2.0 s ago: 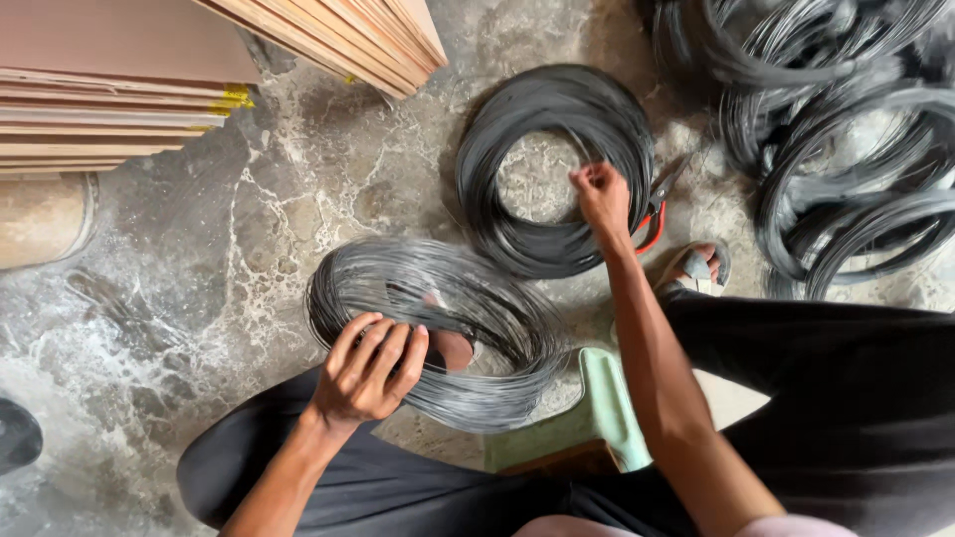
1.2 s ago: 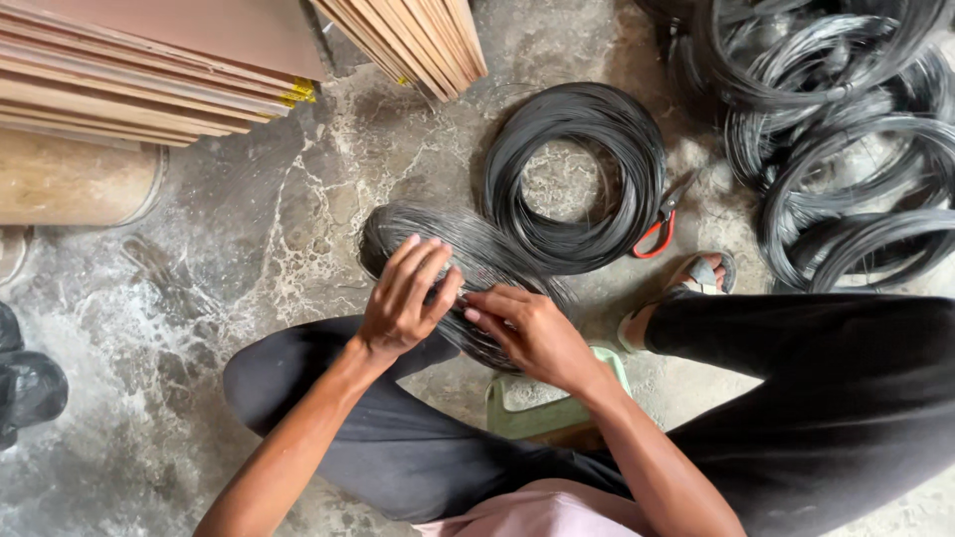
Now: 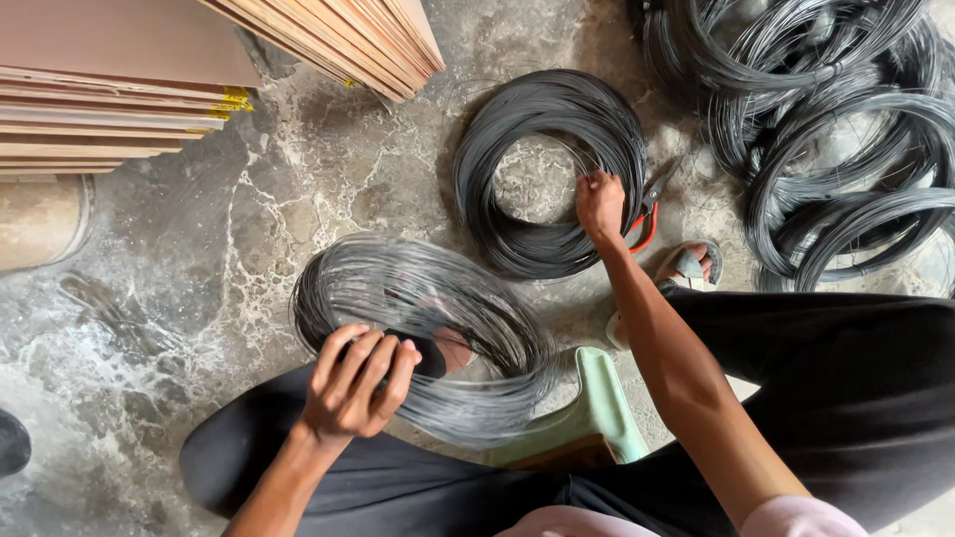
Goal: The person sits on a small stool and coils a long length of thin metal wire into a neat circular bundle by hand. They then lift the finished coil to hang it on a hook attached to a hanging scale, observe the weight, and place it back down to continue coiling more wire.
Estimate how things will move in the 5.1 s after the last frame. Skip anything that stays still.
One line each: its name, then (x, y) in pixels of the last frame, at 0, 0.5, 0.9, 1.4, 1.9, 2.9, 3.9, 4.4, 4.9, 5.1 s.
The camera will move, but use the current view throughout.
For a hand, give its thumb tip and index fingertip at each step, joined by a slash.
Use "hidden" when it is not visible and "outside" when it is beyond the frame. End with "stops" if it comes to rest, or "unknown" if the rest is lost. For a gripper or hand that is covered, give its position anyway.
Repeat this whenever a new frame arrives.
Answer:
thin silver-grey wire coil: (422, 337) (436, 368) (448, 367) (449, 373) (435, 396) (448, 379) (457, 373) (457, 369) (459, 382) (460, 380)
left hand: (417, 354)/(409, 351) (416, 352)/(418, 353) (439, 339)/(439, 331) (434, 349)/(440, 351) (407, 389)/(416, 389) (412, 349)/(434, 343) (426, 344)/(441, 340) (435, 348)/(423, 340) (430, 355)/(424, 353) (433, 353)/(427, 354)
right hand: (585, 177)/(585, 181) (543, 203)/(546, 206) (457, 362)/(447, 351) (532, 288)/(538, 264) (570, 195)/(566, 190) (464, 416)/(442, 405) (540, 288)/(519, 278) (529, 320)/(521, 309) (559, 212)/(549, 202) (534, 258)/(519, 240)

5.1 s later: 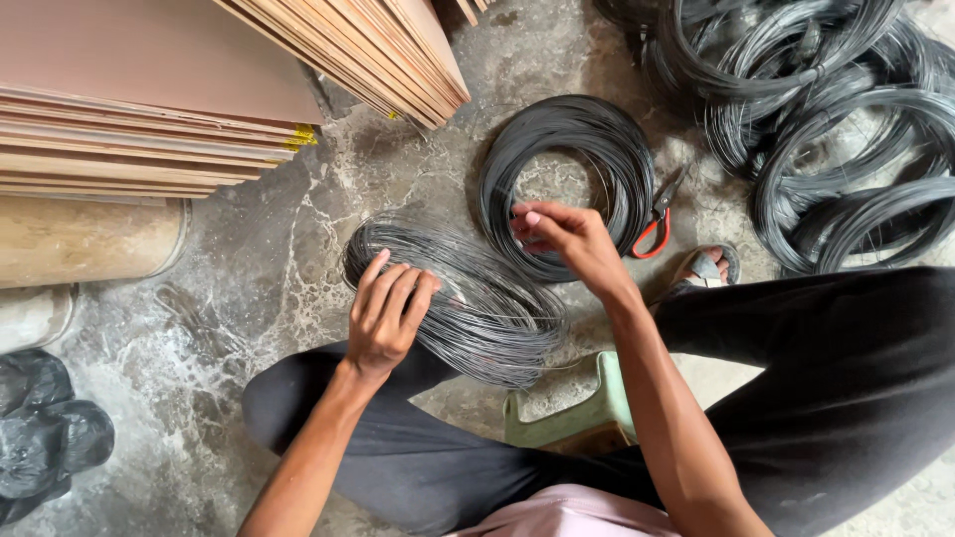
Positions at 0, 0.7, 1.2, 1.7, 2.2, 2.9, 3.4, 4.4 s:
thin silver-grey wire coil: (457, 300) (454, 292) (458, 302) (445, 315) (441, 298) (442, 312) (445, 292) (441, 306)
left hand: (435, 277)/(430, 276) (448, 285)/(442, 269) (432, 282)/(438, 282) (421, 297)/(435, 291) (424, 280)/(438, 266) (418, 286)/(429, 286) (425, 273)/(421, 268) (420, 287)/(419, 282)
right hand: (527, 219)/(515, 208) (471, 323)/(445, 312) (547, 222)/(588, 194) (535, 184)/(528, 177) (470, 324)/(447, 312) (551, 198)/(538, 190) (459, 320)/(438, 305) (492, 246)/(470, 230)

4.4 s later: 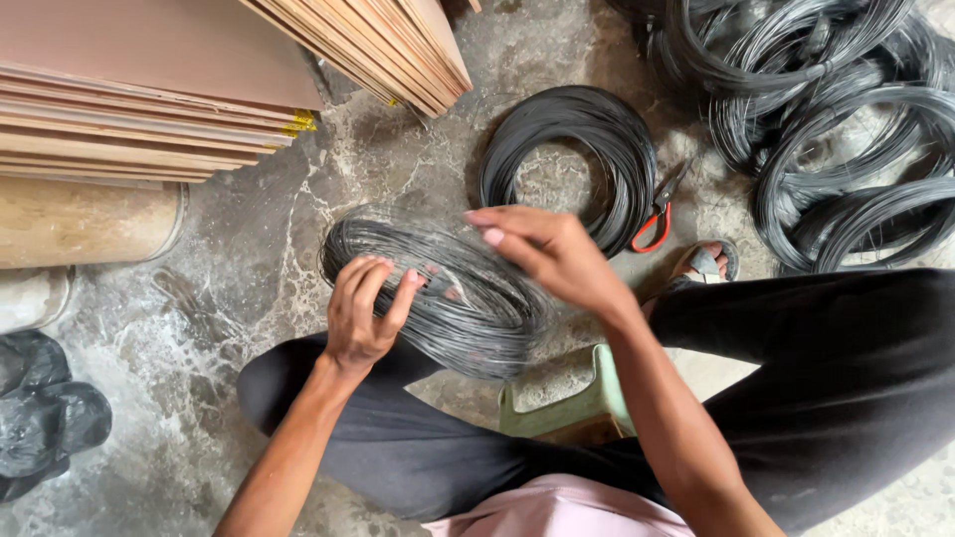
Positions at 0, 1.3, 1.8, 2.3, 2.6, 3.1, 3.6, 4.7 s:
thin silver-grey wire coil: (436, 295) (449, 307) (384, 325) (353, 302) (379, 307) (424, 311) (436, 305) (428, 295)
left hand: (414, 276)/(413, 271) (397, 261)/(415, 236) (284, 296)/(263, 289) (276, 300)/(254, 284) (331, 291)/(311, 273) (407, 274)/(391, 260) (422, 278)/(399, 269) (408, 258)/(378, 244)
right hand: (487, 237)/(466, 219) (449, 336)/(454, 271) (564, 208)/(575, 217) (624, 153)/(620, 169) (653, 120)/(635, 113) (484, 308)/(466, 293) (500, 318)/(481, 299) (482, 322)/(465, 317)

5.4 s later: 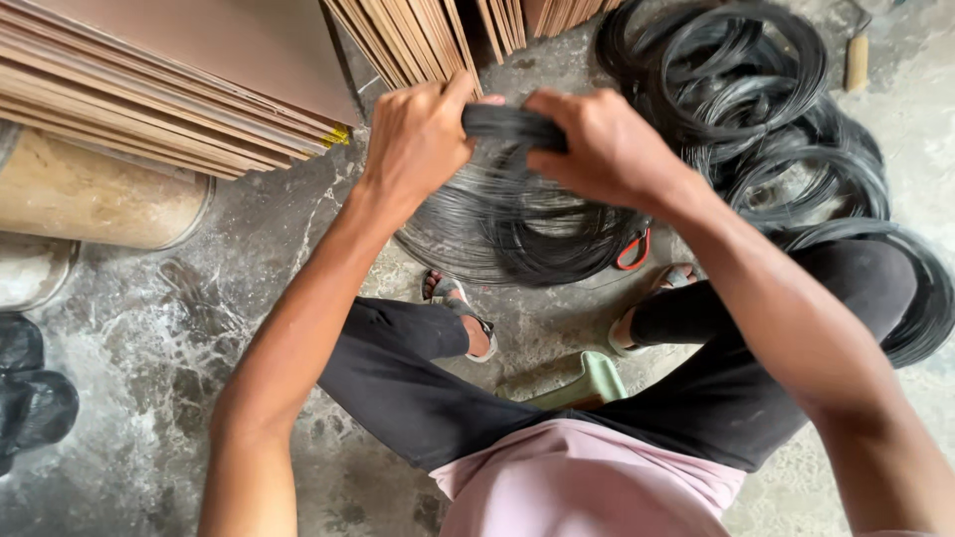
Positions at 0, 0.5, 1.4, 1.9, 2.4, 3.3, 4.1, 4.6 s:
thin silver-grey wire coil: (507, 194) (512, 138) (389, 45) outside outside outside outside outside
left hand: (492, 100)/(465, 99) (453, 6)/outside outside outside outside outside outside outside
right hand: (543, 154)/(537, 139) (530, 69)/outside outside unknown

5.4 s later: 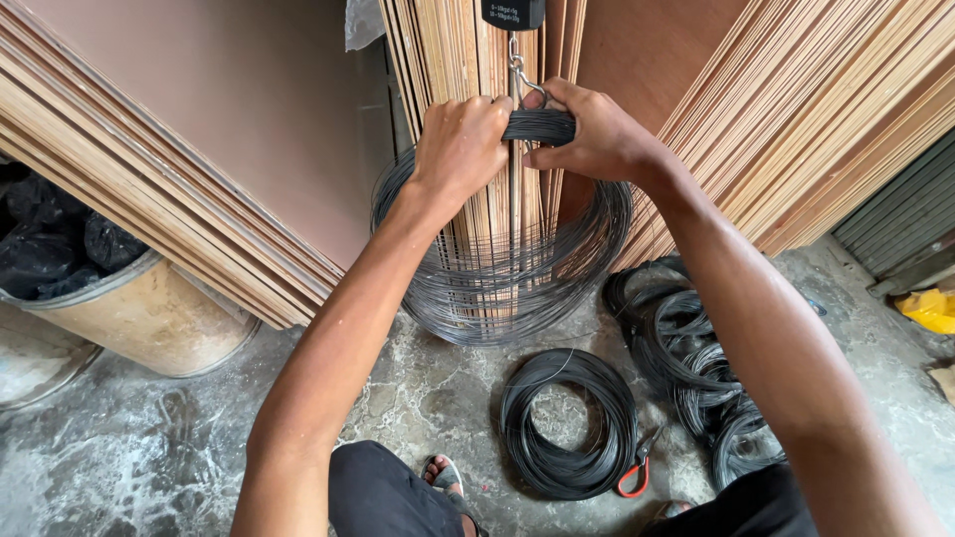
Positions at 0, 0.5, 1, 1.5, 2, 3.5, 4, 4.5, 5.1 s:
thin silver-grey wire coil: (501, 228) (502, 238) (513, 241) (516, 229) (504, 221) (503, 228) (498, 219) (508, 233) (531, 302)
black digital hanging scale with hook: (513, 15) (522, 15) (518, 22) (514, 21) (514, 21) (514, 21) (497, 14) (521, 14) (533, 20)
left hand: (479, 129)/(500, 118) (489, 140)/(497, 140) (500, 157)/(499, 142) (483, 159)/(499, 116) (493, 146)/(489, 97) (477, 133)/(498, 72) (467, 118)/(491, 59) (477, 121)/(502, 60) (498, 199)/(520, 167)
right hand: (531, 165)/(531, 115) (523, 172)/(529, 119) (518, 180)/(519, 110) (535, 171)/(541, 113) (531, 165)/(542, 89) (541, 111)/(559, 40) outside outside/(580, 7) outside/(559, 8)

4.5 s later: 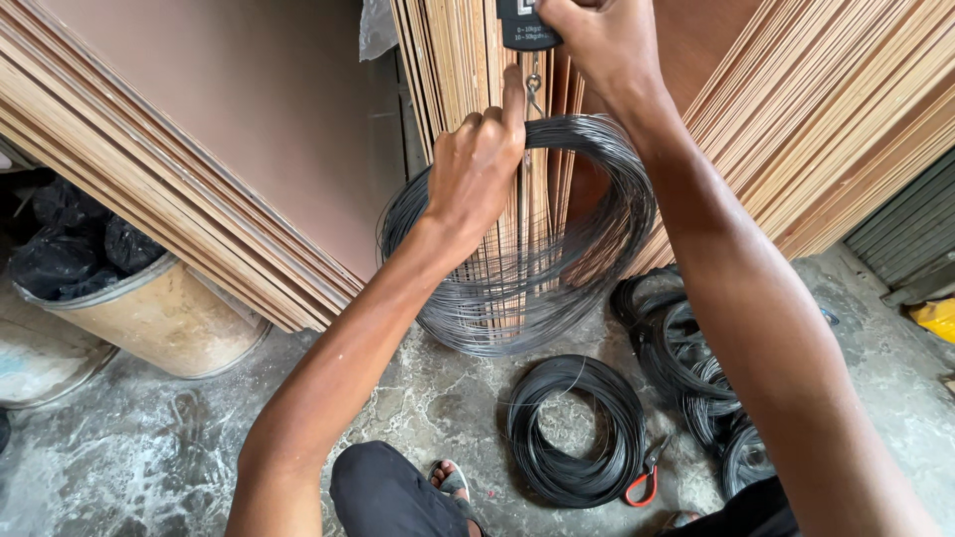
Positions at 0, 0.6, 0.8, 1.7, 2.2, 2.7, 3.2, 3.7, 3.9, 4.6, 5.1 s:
thin silver-grey wire coil: (516, 236) (538, 304) (546, 310) (554, 377) (540, 372) (541, 404) (540, 400) (526, 396) (526, 395) (518, 405) (533, 395)
black digital hanging scale with hook: (530, 24) (541, 30) (535, 56) hidden hidden hidden hidden hidden hidden hidden hidden
left hand: (487, 127)/(511, 68) (507, 203)/(528, 171) (514, 231)/(535, 213) (533, 342)/(540, 339) (529, 363)/(522, 351) (530, 400)/(533, 385) (536, 397)/(528, 387) (510, 406)/(498, 393) (508, 407)/(498, 390) (507, 415)/(504, 397) (528, 398)/(518, 387)
right hand: (546, 0)/(588, 17) (553, 8)/(567, 19) (553, 55)/(556, 64) (572, 360)/(570, 338) (591, 395)/(592, 398) (559, 396)/(555, 390) (584, 409)/(619, 396) (603, 432)/(611, 431) (596, 440)/(617, 431) (571, 381)/(567, 379) (554, 398)/(554, 391)

